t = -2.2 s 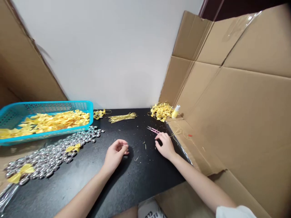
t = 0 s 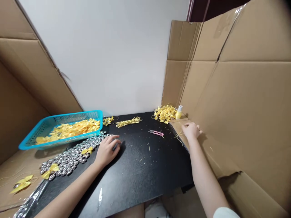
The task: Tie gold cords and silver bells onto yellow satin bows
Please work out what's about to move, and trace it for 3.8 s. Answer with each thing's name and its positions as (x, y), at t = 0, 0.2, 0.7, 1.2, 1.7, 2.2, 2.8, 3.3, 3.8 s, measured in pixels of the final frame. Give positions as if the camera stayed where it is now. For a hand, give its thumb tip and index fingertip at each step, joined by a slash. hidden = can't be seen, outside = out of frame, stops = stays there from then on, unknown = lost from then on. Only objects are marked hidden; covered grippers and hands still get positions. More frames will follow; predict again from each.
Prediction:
right hand: (183, 124)/(183, 126) (182, 128)/(184, 130) (186, 127)/(185, 130) (184, 129)/(184, 131) (193, 124)/(192, 125) (188, 127)/(189, 127) (144, 141)/(145, 142) (142, 155)/(139, 149) (140, 151)/(140, 148)

